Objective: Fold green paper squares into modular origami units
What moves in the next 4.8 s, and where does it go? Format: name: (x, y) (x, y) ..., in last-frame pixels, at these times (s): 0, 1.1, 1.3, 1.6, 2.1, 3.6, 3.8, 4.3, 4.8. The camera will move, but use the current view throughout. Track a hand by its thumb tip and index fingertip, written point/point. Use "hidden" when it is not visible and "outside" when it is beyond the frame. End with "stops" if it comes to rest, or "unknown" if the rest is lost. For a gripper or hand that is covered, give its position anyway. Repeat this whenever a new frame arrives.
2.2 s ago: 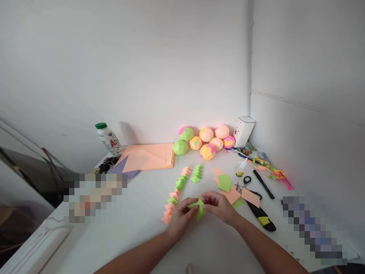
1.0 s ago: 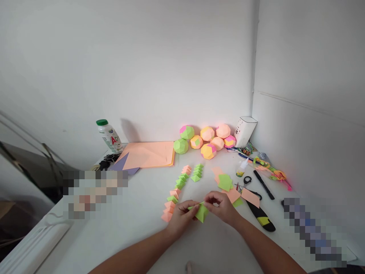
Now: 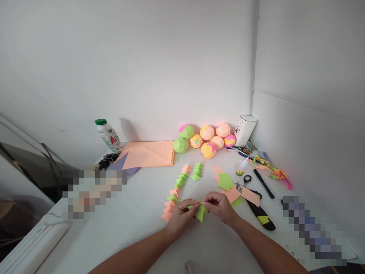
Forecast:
green origami paper unit: (200, 212) (199, 212) (201, 208) (201, 210) (201, 211) (204, 212) (204, 211) (201, 212) (204, 204)
left hand: (199, 205)/(201, 207) (199, 204)/(200, 207) (198, 202)/(198, 206) (199, 203)/(199, 206) (199, 204)/(199, 211) (201, 206)/(198, 212) (200, 206)/(198, 212) (200, 205)/(197, 212) (193, 198)/(192, 206)

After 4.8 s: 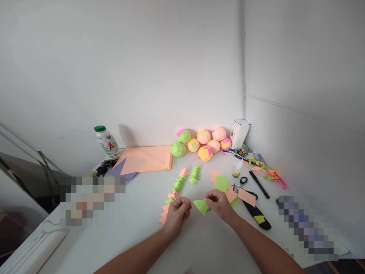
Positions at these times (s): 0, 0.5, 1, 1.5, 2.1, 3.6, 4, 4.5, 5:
green origami paper unit: (201, 206) (198, 207) (198, 210) (197, 210) (196, 209) (197, 211) (199, 210) (198, 212) (199, 216)
left hand: (190, 200)/(189, 208) (194, 201)/(192, 197) (194, 204)/(191, 201) (196, 209)/(196, 201) (196, 209)/(196, 201) (197, 207)/(198, 208) (197, 207)/(198, 209) (197, 207)/(197, 211) (196, 207)/(194, 214)
right hand: (204, 201)/(206, 203) (201, 201)/(199, 203) (200, 203)/(200, 201) (201, 206)/(198, 205) (200, 206)/(197, 204) (201, 207)/(196, 208) (199, 205)/(198, 207) (200, 208)/(201, 213) (200, 207)/(203, 211)

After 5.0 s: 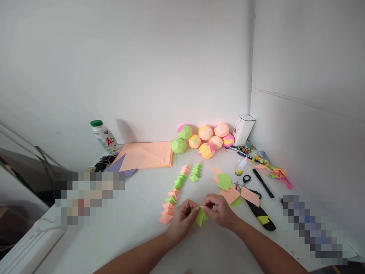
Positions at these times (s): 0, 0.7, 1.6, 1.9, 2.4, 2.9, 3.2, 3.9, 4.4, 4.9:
green origami paper unit: (201, 216) (201, 215) (199, 206) (198, 209) (199, 210) (198, 208) (198, 209) (197, 209) (197, 209) (201, 203)
left hand: (198, 206)/(196, 213) (198, 206)/(195, 214) (196, 201)/(193, 205) (199, 207)/(195, 205) (200, 209)/(200, 205) (200, 209)/(199, 202) (200, 208)/(199, 205) (199, 208)/(198, 213) (199, 208)/(197, 213) (197, 204)/(193, 221)
right hand: (202, 207)/(205, 211) (203, 207)/(205, 210) (203, 204)/(202, 198) (203, 205)/(202, 204) (203, 207)/(201, 207) (204, 206)/(200, 205) (204, 206)/(198, 207) (201, 209)/(199, 212) (200, 210)/(202, 212) (205, 198)/(206, 203)

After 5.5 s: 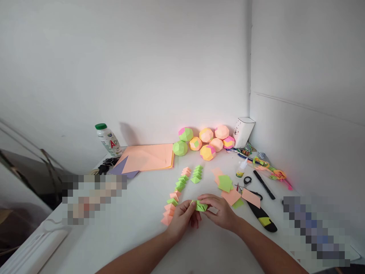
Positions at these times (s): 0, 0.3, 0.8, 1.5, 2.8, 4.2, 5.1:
left hand: (196, 200)/(198, 213) (199, 203)/(198, 213) (199, 204)/(198, 213) (199, 203)/(198, 214) (201, 204)/(200, 215) (204, 211)/(204, 218) (201, 207)/(195, 214)
right hand: (204, 210)/(198, 204) (206, 211)/(197, 204) (206, 211)/(199, 205) (202, 209)/(200, 211) (204, 211)/(202, 218) (202, 209)/(204, 212) (205, 212)/(211, 215)

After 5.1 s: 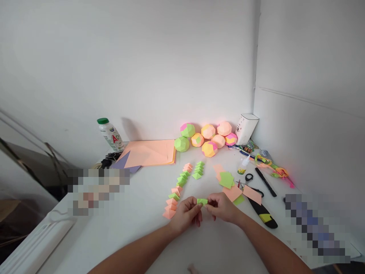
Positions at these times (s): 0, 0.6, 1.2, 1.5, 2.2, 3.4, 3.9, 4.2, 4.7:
left hand: (203, 202)/(196, 209) (199, 195)/(200, 204) (203, 204)/(206, 200) (203, 204)/(205, 200) (202, 211)/(204, 199) (203, 204)/(198, 213) (202, 200)/(202, 203) (203, 202)/(203, 198) (203, 203)/(206, 206)
right hand: (206, 208)/(212, 211) (205, 204)/(204, 207) (203, 202)/(205, 205) (203, 202)/(204, 196) (210, 211)/(214, 211) (207, 209)/(200, 208) (205, 207)/(202, 211) (205, 208)/(202, 212) (203, 204)/(206, 205)

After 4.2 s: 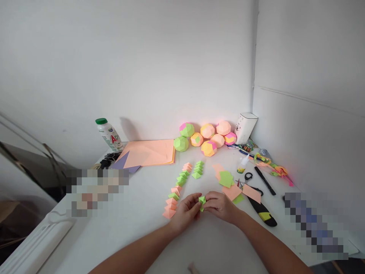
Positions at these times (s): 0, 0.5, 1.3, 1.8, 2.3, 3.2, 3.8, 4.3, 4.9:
green origami paper unit: (202, 202) (202, 199) (203, 200) (203, 197) (202, 197) (195, 178) stops
left hand: (203, 201)/(203, 197) (203, 202)/(206, 205) (203, 203)/(199, 211) (198, 197)/(197, 205) (201, 202)/(199, 210) (215, 253)/(220, 218) (216, 260)/(220, 218) (213, 253)/(221, 219) (212, 253)/(220, 218)
right hand: (204, 207)/(202, 212) (203, 203)/(205, 205) (209, 205)/(202, 195) (206, 198)/(204, 199) (206, 196)/(208, 198) (199, 178)/(199, 179) (227, 188)/(222, 184) (225, 188)/(221, 189) (226, 189)/(219, 187)

